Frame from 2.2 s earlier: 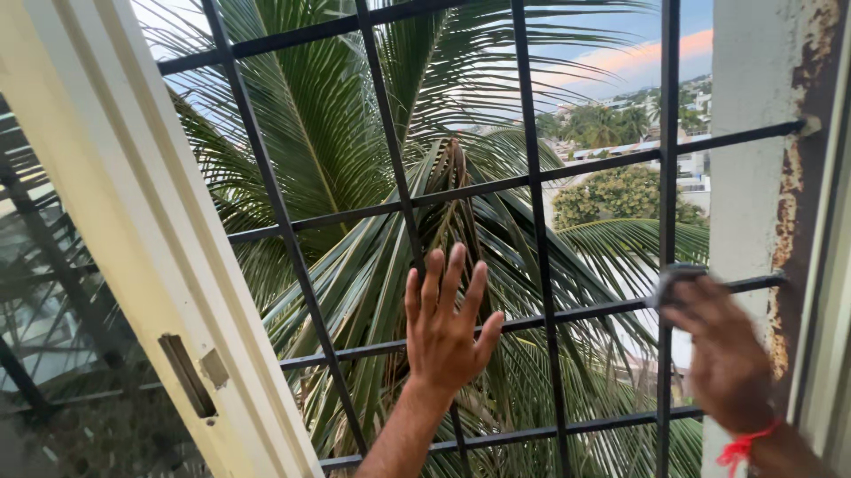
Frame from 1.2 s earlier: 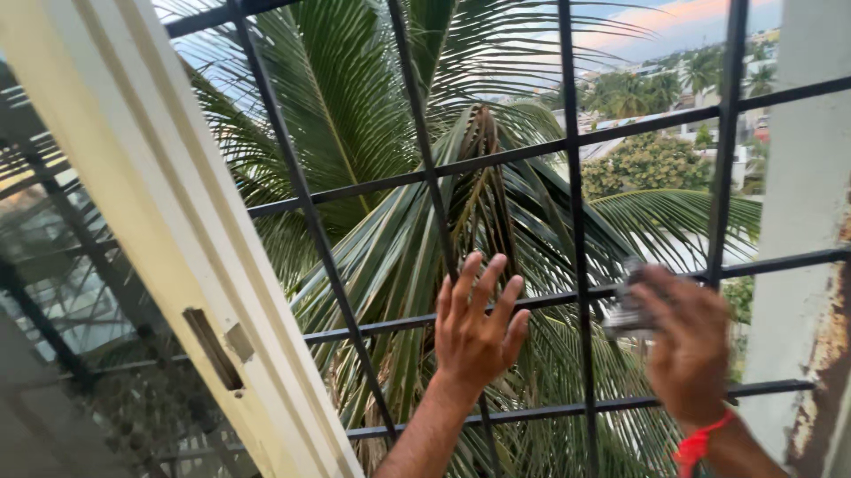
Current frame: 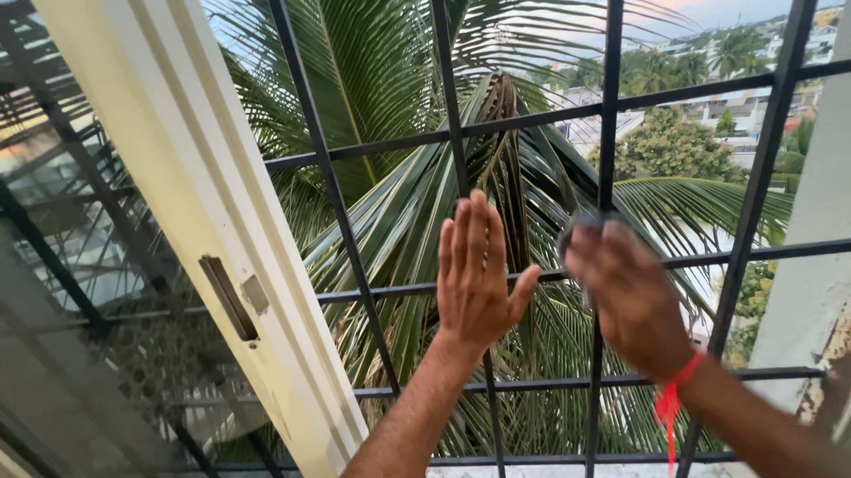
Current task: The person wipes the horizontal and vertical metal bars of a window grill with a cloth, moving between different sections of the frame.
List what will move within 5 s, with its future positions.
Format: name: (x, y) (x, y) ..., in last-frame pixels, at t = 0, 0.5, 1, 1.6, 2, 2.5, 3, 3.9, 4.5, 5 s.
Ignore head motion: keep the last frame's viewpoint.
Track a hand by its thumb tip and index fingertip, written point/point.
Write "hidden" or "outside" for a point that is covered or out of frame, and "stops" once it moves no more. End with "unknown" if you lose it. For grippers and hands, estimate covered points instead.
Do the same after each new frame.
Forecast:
checkered cleaning cloth: (585, 232) (582, 170) (591, 145) (582, 142) (549, 256) (526, 261) (468, 194) (453, 286) (467, 298) (480, 397)
left hand: (535, 265)/(488, 210) (522, 245)/(487, 194) (521, 243)/(489, 194) (522, 247)/(492, 195) (521, 274)/(491, 197) (510, 310)/(473, 231) (491, 327)/(442, 239) (462, 360)/(428, 267) (485, 333)/(444, 232) (467, 393)/(446, 330)
right hand: (592, 272)/(570, 248) (594, 224)/(577, 203) (587, 204)/(571, 182) (580, 184)/(565, 162) (545, 295)/(520, 273) (530, 308)/(516, 270) (475, 240)/(456, 206) (416, 340)/(397, 292) (446, 365)/(423, 338) (463, 447)/(447, 419)

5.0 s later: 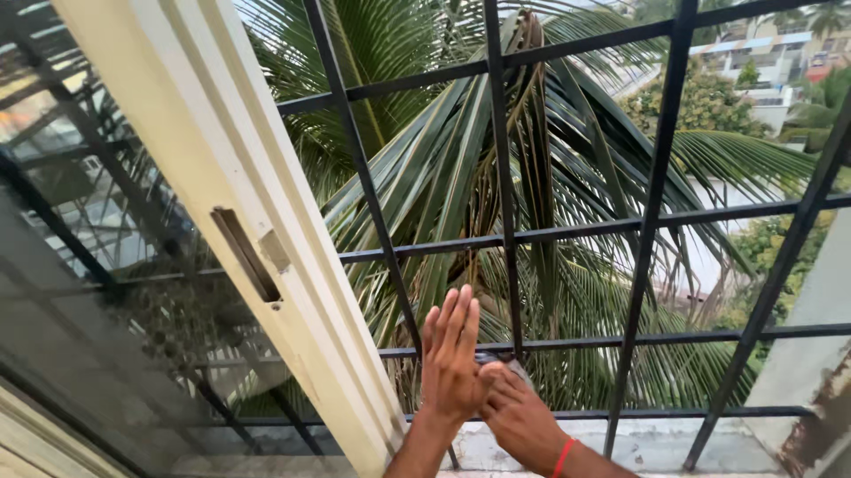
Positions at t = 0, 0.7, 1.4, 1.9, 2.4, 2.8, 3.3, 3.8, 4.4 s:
checkered cleaning cloth: (503, 365) (543, 349) (546, 335) (636, 339) (649, 340) (713, 379) (732, 353) (696, 384) (695, 397)
left hand: (498, 363)/(473, 299) (510, 357)/(486, 310) (519, 349)/(487, 320) (527, 342)/(500, 327) (520, 339)/(503, 326) (520, 337)/(503, 324) (517, 338)/(501, 324) (520, 340)/(503, 323) (525, 340)/(507, 322)
right hand: (485, 413)/(469, 386) (549, 384)/(532, 351) (566, 366)/(536, 339) (643, 360)/(635, 325) (651, 355)/(642, 315) (738, 383)/(726, 353) (764, 354)/(768, 318) (717, 400)/(710, 373) (713, 408)/(698, 380)

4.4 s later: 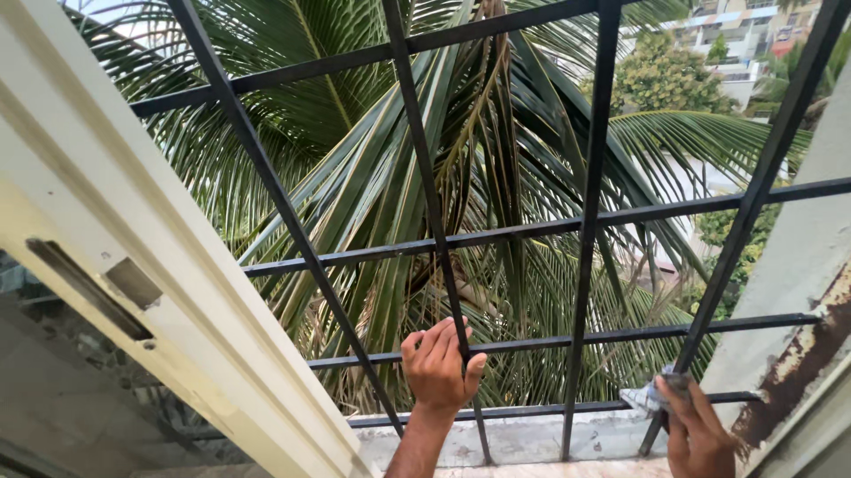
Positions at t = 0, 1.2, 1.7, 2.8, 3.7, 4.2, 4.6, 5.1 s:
checkered cleaning cloth: (658, 394) (689, 413) (634, 422) (504, 419) (440, 449) (463, 418) (442, 423) (563, 391)
left hand: (481, 351)/(465, 330) (487, 429)/(451, 382) (479, 427)/(447, 385) (486, 451)/(450, 397) (416, 446)/(416, 428) (467, 427)/(458, 398) (426, 411)/(432, 401) (533, 415)/(539, 383)
right hand: (676, 404)/(660, 377) (706, 434)/(696, 403) (644, 454)/(625, 418) (512, 449)/(500, 411) (456, 467)/(461, 445) (524, 467)/(515, 441) (612, 454)/(604, 435) (569, 409)/(573, 367)

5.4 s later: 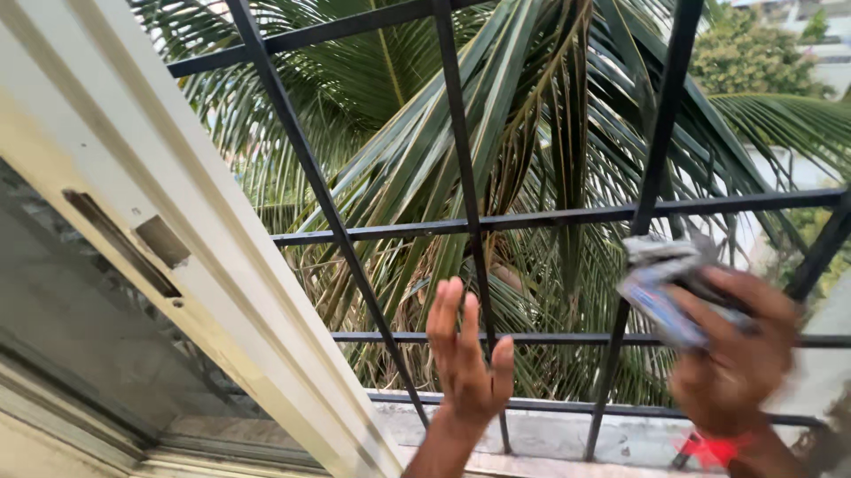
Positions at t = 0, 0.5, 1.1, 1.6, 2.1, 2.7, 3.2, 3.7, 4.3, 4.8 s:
checkered cleaning cloth: (675, 285) (647, 305) (724, 328) (666, 350) (711, 350) (705, 376) (659, 359) (702, 378) (778, 378) (759, 377)
left hand: (505, 340)/(473, 299) (529, 304)/(483, 264) (539, 315)/(511, 271) (539, 315)/(524, 275) (537, 316)/(539, 283) (536, 317)/(544, 290) stops
right hand: (679, 332)/(680, 296) (624, 352)/(613, 321) (714, 388)/(713, 349) (657, 403)/(645, 355) (676, 380)/(689, 353) (720, 376)/(764, 367) (648, 373)/(670, 354) (705, 386)/(713, 377) (776, 376)/(794, 381) (740, 383)/(769, 365)

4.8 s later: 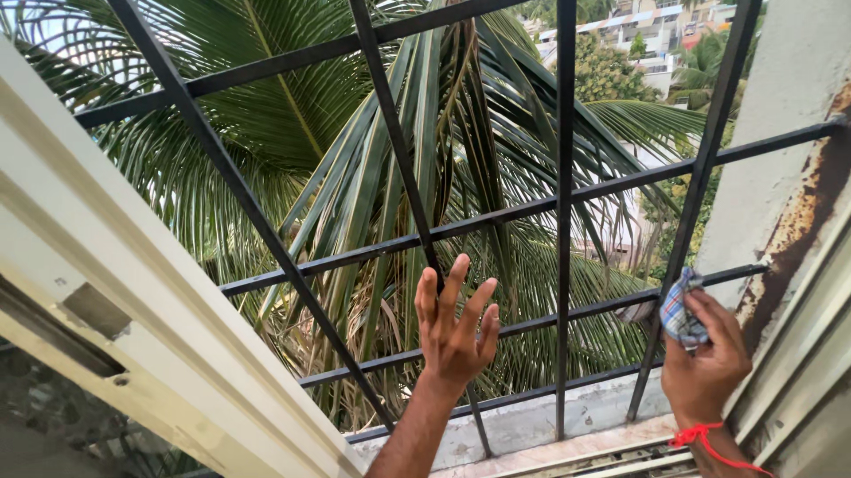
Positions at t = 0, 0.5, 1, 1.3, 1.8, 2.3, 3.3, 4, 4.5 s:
checkered cleaning cloth: (678, 311) (595, 340) (542, 358) (528, 347) (487, 368) (415, 386) (415, 365) (447, 360) (449, 356)
left hand: (490, 304)/(490, 282) (492, 304)/(491, 284) (495, 313)/(492, 284) (499, 342)/(491, 285) (500, 372)/(484, 307) (423, 400)/(407, 396) (422, 367)/(408, 350) (450, 364)/(438, 345) (457, 368)/(445, 353)
right hand: (666, 319)/(682, 298) (589, 348)/(602, 322) (547, 370)/(543, 334) (529, 355)/(526, 324) (496, 372)/(489, 338) (498, 413)/(492, 367) (576, 353)/(585, 307) stops

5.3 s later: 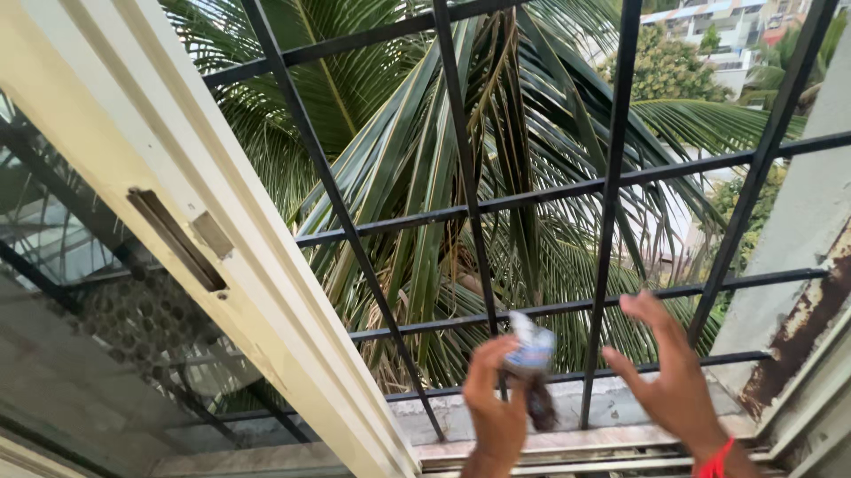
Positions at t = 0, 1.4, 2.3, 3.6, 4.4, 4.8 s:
checkered cleaning cloth: (531, 358) (690, 314) (665, 301) (764, 298) (828, 185) (805, 177)
left hand: (531, 363)/(518, 346) (521, 310)/(479, 280) (520, 313)/(479, 280) (524, 318)/(484, 283) (526, 321)/(483, 288) (497, 288)/(467, 248)
right hand: (606, 362)/(622, 309) (672, 316)/(699, 310) (657, 309)/(669, 287) (755, 316)/(773, 310) (828, 203)/(813, 204) (810, 187)/(837, 155)

